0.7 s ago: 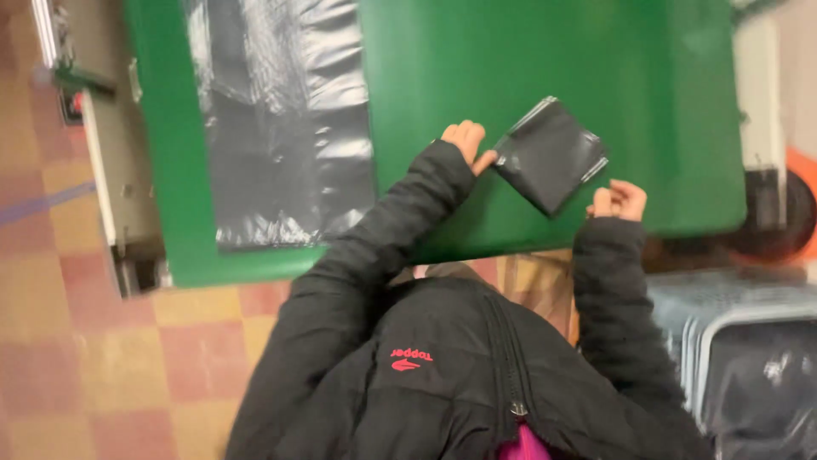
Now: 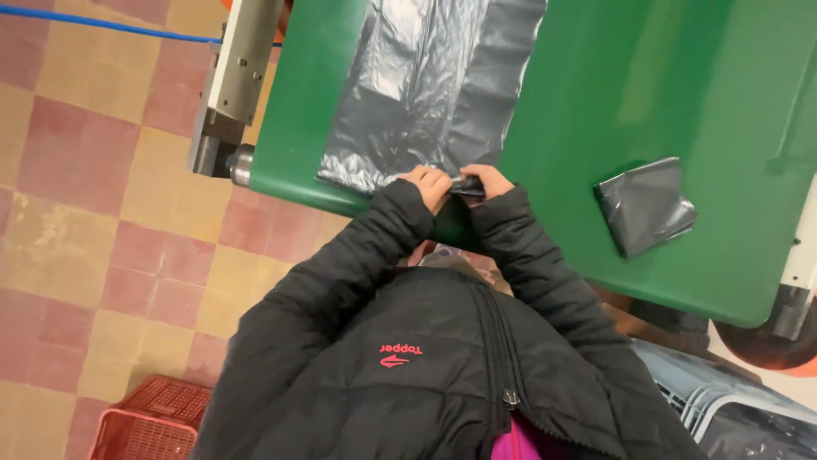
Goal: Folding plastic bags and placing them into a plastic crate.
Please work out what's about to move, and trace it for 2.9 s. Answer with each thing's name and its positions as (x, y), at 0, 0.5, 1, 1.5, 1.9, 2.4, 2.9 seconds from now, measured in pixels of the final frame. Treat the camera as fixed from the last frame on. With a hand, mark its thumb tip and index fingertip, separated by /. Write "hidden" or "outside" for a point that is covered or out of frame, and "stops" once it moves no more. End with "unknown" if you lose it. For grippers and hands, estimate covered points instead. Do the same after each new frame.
black plastic bag: (431, 92) (476, 87) (464, 76) (458, 59) (443, 96) (466, 118) (481, 148)
left hand: (442, 196)/(445, 184) (415, 80)/(409, 73) outside outside/(435, 24) (378, 61)/(376, 62) (400, 154)/(397, 151) (460, 127)/(448, 117)
right hand: (467, 197)/(467, 170) (565, 149)/(571, 141) (545, 5)/outside (526, 18)/(531, 1) (491, 133)/(489, 122) (421, 169)/(417, 131) (494, 171)/(480, 160)

